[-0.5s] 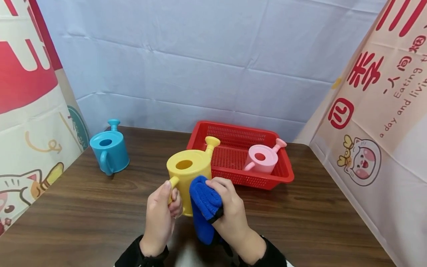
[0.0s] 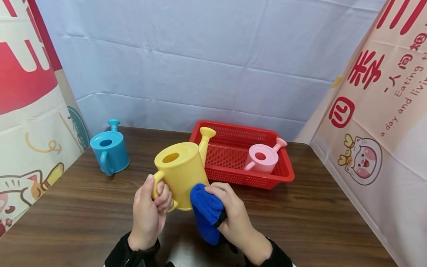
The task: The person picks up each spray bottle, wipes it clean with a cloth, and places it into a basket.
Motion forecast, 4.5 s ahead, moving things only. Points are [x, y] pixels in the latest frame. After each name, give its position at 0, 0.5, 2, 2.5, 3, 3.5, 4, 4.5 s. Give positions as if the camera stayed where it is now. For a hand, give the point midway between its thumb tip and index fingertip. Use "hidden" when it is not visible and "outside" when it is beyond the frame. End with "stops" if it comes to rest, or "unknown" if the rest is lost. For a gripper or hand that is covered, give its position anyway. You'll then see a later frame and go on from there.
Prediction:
yellow watering can: [182, 174] [194, 190] [191, 190] [195, 194] [174, 181] [184, 191] [194, 204] [186, 199]
blue cleaning cloth: [207, 211] [222, 196] [218, 199] [227, 192] [211, 208] [218, 202] [228, 194] [223, 198]
left hand: [161, 185] [173, 196] [167, 201] [166, 206] [143, 197] [153, 203] [162, 212] [152, 209]
right hand: [210, 197] [227, 180] [222, 182] [231, 175] [214, 194] [221, 187] [233, 176] [227, 182]

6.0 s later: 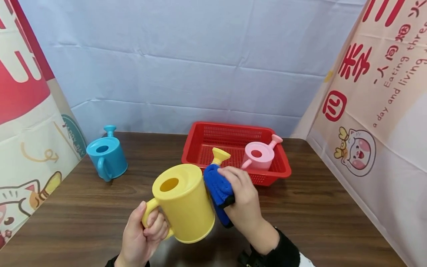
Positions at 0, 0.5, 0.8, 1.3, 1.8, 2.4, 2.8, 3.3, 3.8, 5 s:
yellow watering can: [183, 202] [180, 199] [182, 202] [182, 204] [174, 201] [183, 208] [182, 208] [180, 205] [195, 206] [182, 192]
blue cleaning cloth: [220, 191] [216, 195] [221, 187] [222, 189] [219, 206] [229, 185] [226, 198] [221, 204] [231, 189] [215, 216]
left hand: [151, 213] [149, 211] [152, 214] [151, 214] [142, 204] [154, 207] [156, 206] [149, 211] [183, 240] [182, 225]
right hand: [222, 180] [217, 186] [223, 177] [223, 179] [219, 196] [234, 176] [229, 189] [223, 197] [232, 179] [213, 207]

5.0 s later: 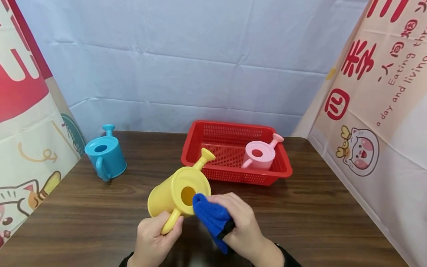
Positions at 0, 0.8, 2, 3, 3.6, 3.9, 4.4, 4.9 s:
yellow watering can: [180, 194] [184, 200] [186, 203] [189, 205] [188, 214] [195, 216] [201, 224] [198, 221]
blue cleaning cloth: [213, 219] [224, 196] [212, 204] [222, 219] [225, 212] [231, 194] [222, 198] [233, 199]
left hand: [181, 227] [185, 234] [192, 234] [198, 238] [193, 250] [197, 259] [198, 266] [196, 256]
right hand: [212, 209] [228, 186] [214, 194] [200, 243] [225, 198] [236, 188] [225, 193] [236, 195]

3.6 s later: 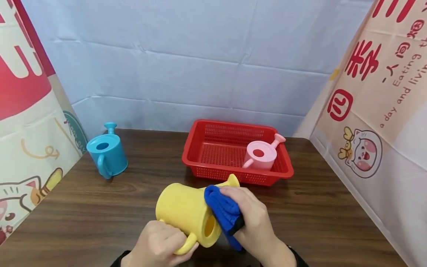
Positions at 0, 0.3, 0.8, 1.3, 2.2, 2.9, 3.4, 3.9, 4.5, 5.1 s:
yellow watering can: [187, 214] [195, 216] [200, 223] [198, 221] [195, 214] [207, 248] [184, 204] [188, 209] [204, 234] [189, 217]
blue cleaning cloth: [224, 212] [232, 194] [222, 198] [233, 199] [245, 214] [222, 194] [227, 196] [240, 203] [197, 210] [211, 216]
left hand: [192, 249] [196, 258] [197, 265] [195, 256] [197, 254] [203, 260] [202, 253] [195, 245] [201, 259] [198, 252]
right hand: [225, 198] [237, 188] [225, 193] [237, 195] [206, 258] [184, 219] [194, 227] [209, 241] [195, 210] [210, 219]

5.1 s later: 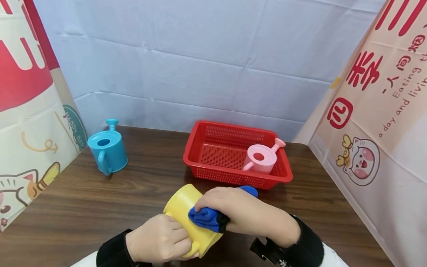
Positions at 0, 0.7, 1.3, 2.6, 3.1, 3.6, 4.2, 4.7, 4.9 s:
yellow watering can: [189, 217] [196, 224] [204, 227] [205, 228] [196, 222] [184, 209] [184, 213] [187, 210] [187, 211]
blue cleaning cloth: [211, 217] [215, 214] [206, 195] [216, 192] [220, 200] [229, 205] [242, 189] stops
left hand: [197, 252] [199, 256] [199, 266] outside [193, 258] [182, 242] [162, 232] [168, 234] [171, 238]
right hand: [210, 220] [217, 215] [209, 196] [216, 192] [218, 197] [226, 192] [242, 172] stops

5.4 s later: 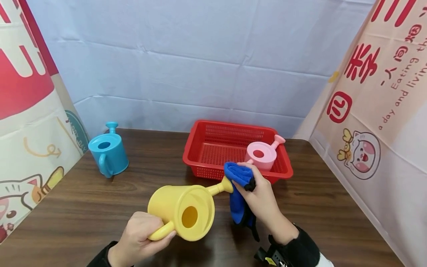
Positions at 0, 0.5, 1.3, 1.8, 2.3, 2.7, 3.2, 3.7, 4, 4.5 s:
yellow watering can: [182, 211] [179, 198] [175, 179] [173, 185] [171, 180] [170, 180] [170, 186] [166, 179] [166, 179] [172, 186]
blue cleaning cloth: [240, 190] [236, 190] [192, 218] [205, 193] [192, 216] [196, 214] [208, 194] [192, 213] [194, 214] [209, 191]
left hand: [168, 236] [153, 198] [154, 196] [155, 199] [152, 200] [150, 199] [154, 201] [149, 200] [150, 199] [155, 200]
right hand: [240, 174] [239, 170] [187, 211] [202, 188] [186, 210] [185, 216] [207, 187] [187, 210] [182, 220] [209, 185]

